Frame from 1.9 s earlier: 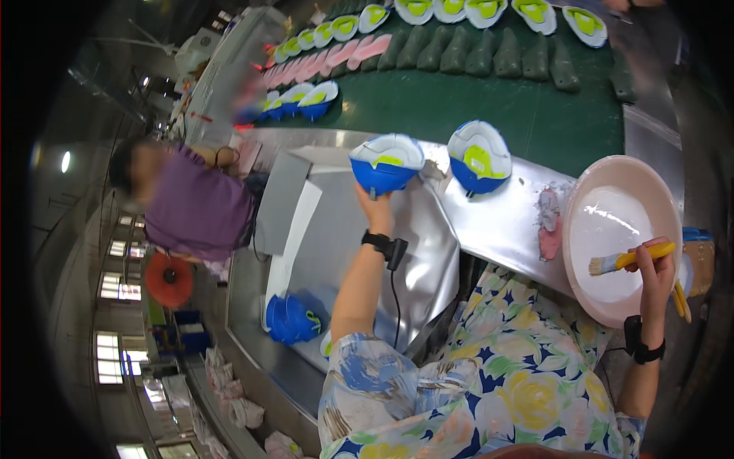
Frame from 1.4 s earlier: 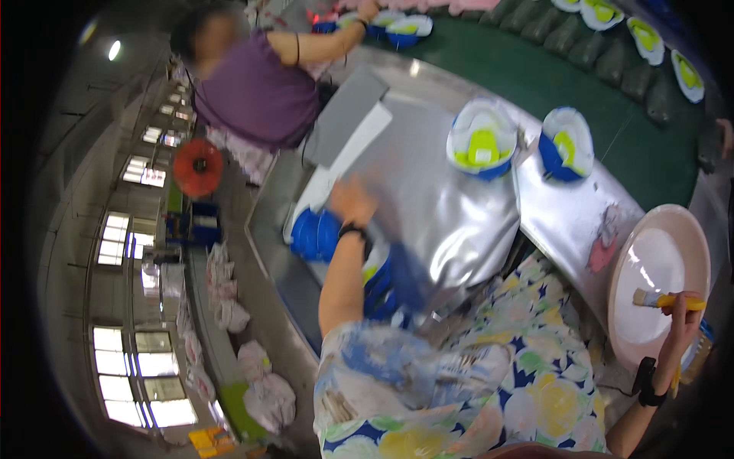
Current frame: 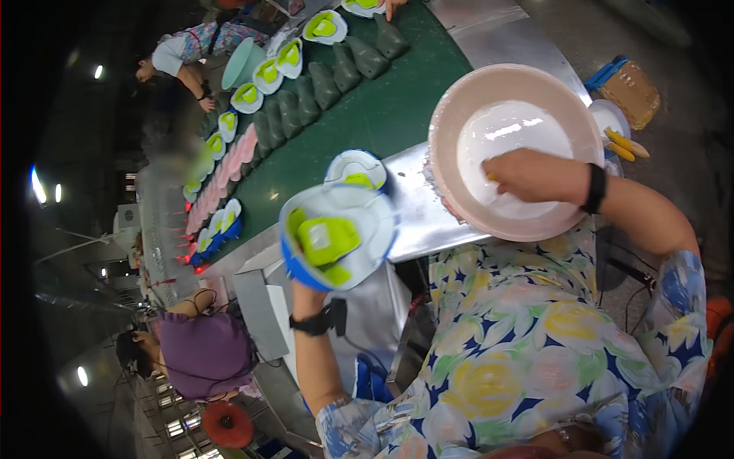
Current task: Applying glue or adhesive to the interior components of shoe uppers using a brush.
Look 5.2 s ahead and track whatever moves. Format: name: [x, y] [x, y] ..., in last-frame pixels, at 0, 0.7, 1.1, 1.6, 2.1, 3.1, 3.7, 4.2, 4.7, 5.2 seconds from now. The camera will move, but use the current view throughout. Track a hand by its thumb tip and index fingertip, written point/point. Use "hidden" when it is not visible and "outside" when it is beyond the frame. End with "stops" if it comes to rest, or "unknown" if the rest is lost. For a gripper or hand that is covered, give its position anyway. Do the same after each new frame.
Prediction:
yellow-handled glue brush: [491, 174] [532, 109] [526, 128] [513, 166] [525, 142] [545, 124] [590, 150] [553, 159] [532, 171] [499, 137]
blue shoe upper with lime tongue: [338, 235] [433, 130] [446, 121] hidden hidden [387, 99] [395, 81] stops
blue shoe upper with lime tongue: hidden hidden hidden hidden hidden hidden [304, 391] [321, 404] [308, 335] [286, 330]
left hand: [297, 238]/[308, 219] [417, 153]/[388, 116] [410, 132]/[379, 104] unknown
right hand: [501, 186]/[497, 175] [526, 101]/[534, 104] [523, 124]/[522, 116] [511, 186]/[515, 167] [521, 152]/[525, 138] [542, 121]/[548, 117] [593, 135]/[591, 132] [555, 136]/[555, 132] [533, 156]/[533, 147] [496, 147]/[503, 138]

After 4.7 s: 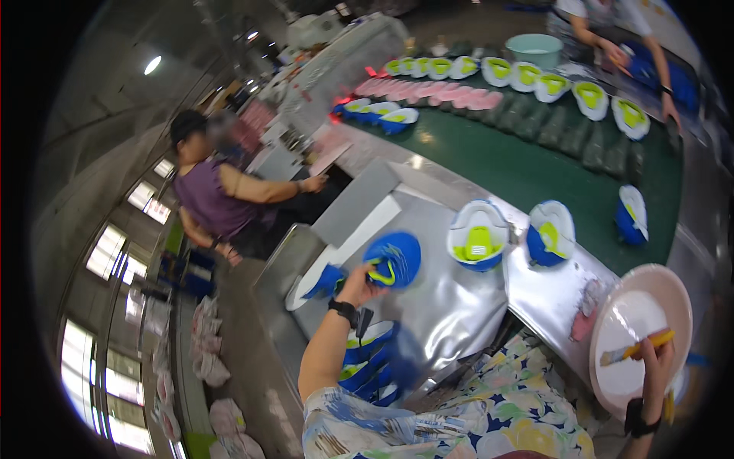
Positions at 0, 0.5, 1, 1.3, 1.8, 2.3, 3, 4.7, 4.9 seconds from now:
yellow-handled glue brush: [637, 348] [643, 311] [672, 343] [695, 337] [681, 354] [683, 350] [679, 364] [708, 348] [697, 346]
blue shoe upper with lime tongue: [392, 259] [397, 240] [620, 291] [683, 323] [707, 341] [648, 369] [662, 342] [671, 339] [663, 317]
left hand: [376, 270]/[379, 268] [374, 240]/[374, 225] [565, 239]/[571, 226] [633, 276]/[641, 246] [655, 280]/[669, 260] [642, 280]/[644, 287] [634, 270]/[640, 274] [656, 272]/[662, 275] [648, 259]/[652, 265]
right hand: [647, 340]/[650, 337] [637, 313]/[643, 313] [667, 348]/[672, 343] [694, 335]/[696, 339] [685, 351]/[682, 351] [675, 357]/[685, 351] [670, 373]/[678, 365] [705, 349]/[709, 349] [697, 344]/[699, 347]

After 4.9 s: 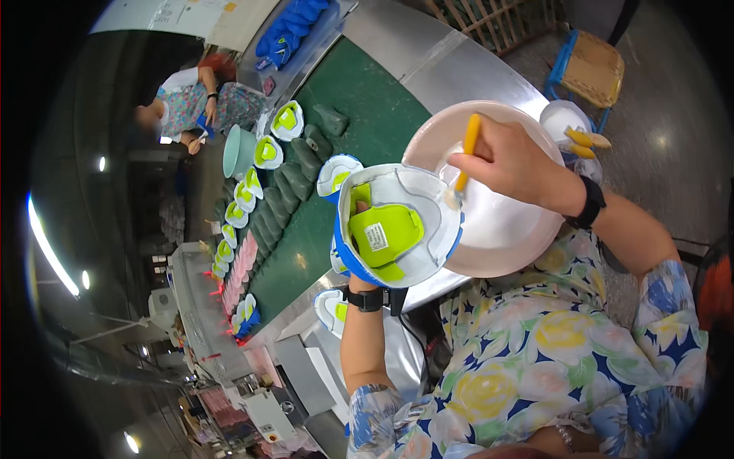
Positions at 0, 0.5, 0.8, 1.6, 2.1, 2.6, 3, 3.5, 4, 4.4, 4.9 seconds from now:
yellow-handled glue brush: [466, 158] [519, 172] [536, 178] [539, 173] [510, 192] [497, 175] [475, 211] [488, 185] [472, 140] [494, 140] [497, 154]
blue shoe upper with lime tongue: [399, 226] [359, 156] [382, 138] [359, 157] stops
blue shoe upper with lime tongue: hidden hidden hidden hidden [415, 421] [409, 367] [415, 368] [353, 347] [419, 216] [408, 196] [407, 190]
left hand: [358, 210]/[375, 194] [362, 165]/[359, 158] [388, 151]/[380, 143] [341, 362]/[322, 361] [403, 401]/[392, 400] [387, 361]/[390, 347] [413, 390]/[412, 367] [333, 344]/[339, 325] [374, 207]/[396, 186] [376, 211]/[378, 181] [389, 192]/[369, 172]
right hand: [457, 164]/[473, 150] [517, 161]/[522, 152] [537, 163]/[541, 158] [542, 156]/[539, 151] [508, 181]/[507, 174] [493, 176]/[496, 164] [477, 222]/[476, 210] [490, 190]/[488, 180] [472, 156]/[477, 139] [484, 137]/[498, 131] [487, 156]/[492, 149]

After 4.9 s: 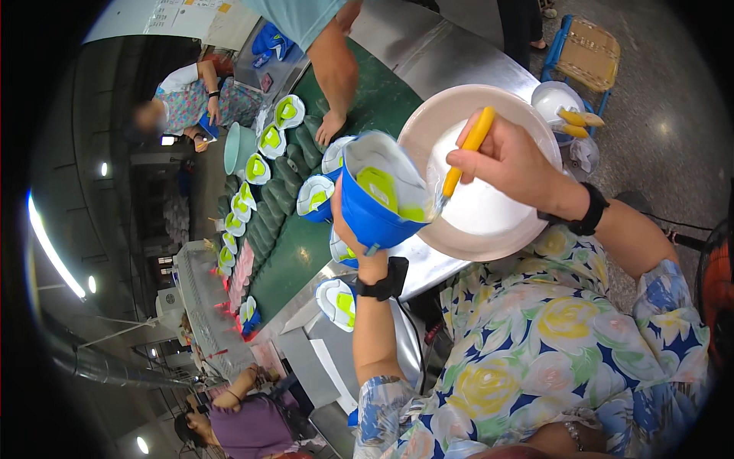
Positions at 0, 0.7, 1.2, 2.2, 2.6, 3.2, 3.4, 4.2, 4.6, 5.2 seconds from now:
yellow-handled glue brush: [463, 157] [448, 166] [460, 151] [535, 151] [546, 159] [550, 157] [559, 158] [529, 157] [537, 165] [528, 139]
blue shoe upper with lime tongue: [337, 304] [337, 304] [337, 304] [337, 304] [337, 304] [337, 304] [337, 304] [337, 304] [348, 294] [344, 290]
blue shoe upper with lime tongue: [335, 156] [335, 156] [335, 156] [335, 156] [330, 170] [317, 193] stops
blue shoe upper with lime tongue: [385, 193] [431, 224] [419, 223] [379, 132] [379, 132] [373, 134] [369, 137] [341, 164] stops
left hand: [366, 196]/[347, 178] [394, 216]/[414, 198] [367, 216]/[383, 194] [380, 155]/[369, 148] [336, 186]/[337, 188] [361, 138]/[366, 164] [366, 138]/[364, 160] [370, 322]/[376, 319] [371, 308]/[375, 303] [429, 394]/[415, 387]
right hand: [452, 160]/[459, 151] [447, 182]/[448, 163] [455, 160]/[463, 141] [534, 142]/[537, 134] [542, 155]/[544, 146] [551, 150]/[553, 141] [560, 152]/[561, 143] [526, 144]/[525, 140] [536, 153]/[535, 148] [525, 122]/[520, 119]

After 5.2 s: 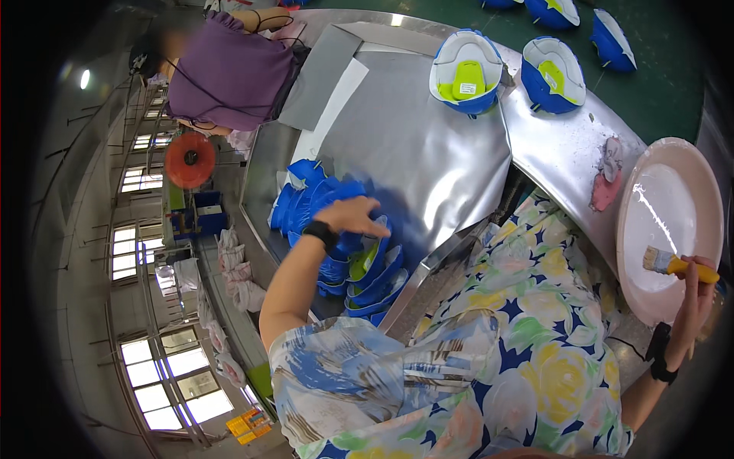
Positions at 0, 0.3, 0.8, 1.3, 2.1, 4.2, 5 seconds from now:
yellow-handled glue brush: [679, 266] [668, 261] [682, 252] [649, 211] [718, 257] [714, 253] [688, 302]
blue shoe upper with lime tongue: [344, 218] [384, 231] [424, 201] [399, 164] [645, 148] [632, 158] [600, 36]
left hand: [381, 227]/[374, 203] [384, 215]/[398, 195] [406, 187]/[432, 181] [387, 149]/[401, 132] [654, 106]/[659, 115] [633, 113]/[635, 101] [571, 21]/[568, 3]
right hand: [692, 265]/[692, 259] [678, 258]/[680, 254] [681, 249]/[685, 248] [638, 219]/[646, 213] [717, 254]/[721, 255] [714, 250]/[720, 254] [694, 306]/[698, 302]

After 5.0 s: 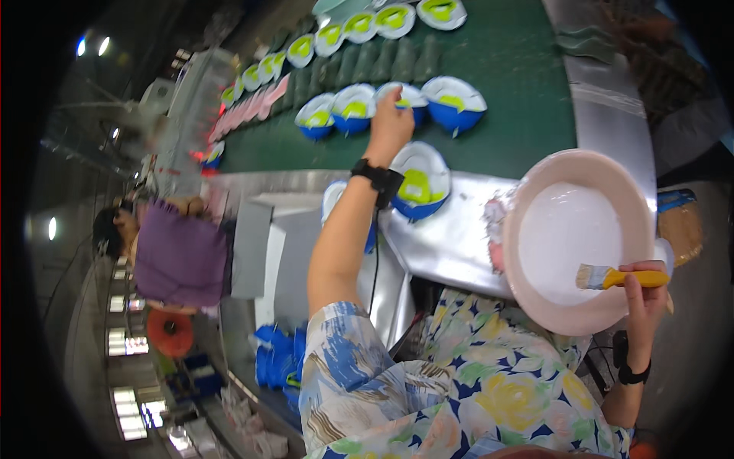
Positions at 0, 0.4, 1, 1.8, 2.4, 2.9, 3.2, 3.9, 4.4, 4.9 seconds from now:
yellow-handled glue brush: [622, 278] [599, 279] [592, 289] [587, 267] [581, 277] [596, 273] [586, 281] [546, 240] [621, 227] [632, 229]
blue shoe upper with lime tongue: [419, 181] [419, 181] [393, 159] [340, 207] stops
blue shoe upper with lime tongue: hidden hidden hidden [315, 367] [322, 340] [296, 253] [306, 246] [279, 244] [488, 216] [529, 202]
left hand: [404, 112]/[397, 95] [415, 208]/[413, 210] [402, 208]/[387, 199] [306, 337]/[290, 311] [323, 334]/[312, 303] [295, 275]/[274, 258] [313, 252]/[300, 242] [274, 267]/[265, 245] [445, 177]/[455, 163] [484, 194]/[488, 158]
right hand: [631, 275]/[634, 268] [610, 275]/[612, 267] [601, 287]/[605, 278] [602, 262]/[599, 253] [591, 271]/[594, 262] [609, 269]/[611, 262] [594, 274]/[599, 267] [539, 244]/[546, 232] [615, 237]/[623, 222] [628, 230]/[636, 228]

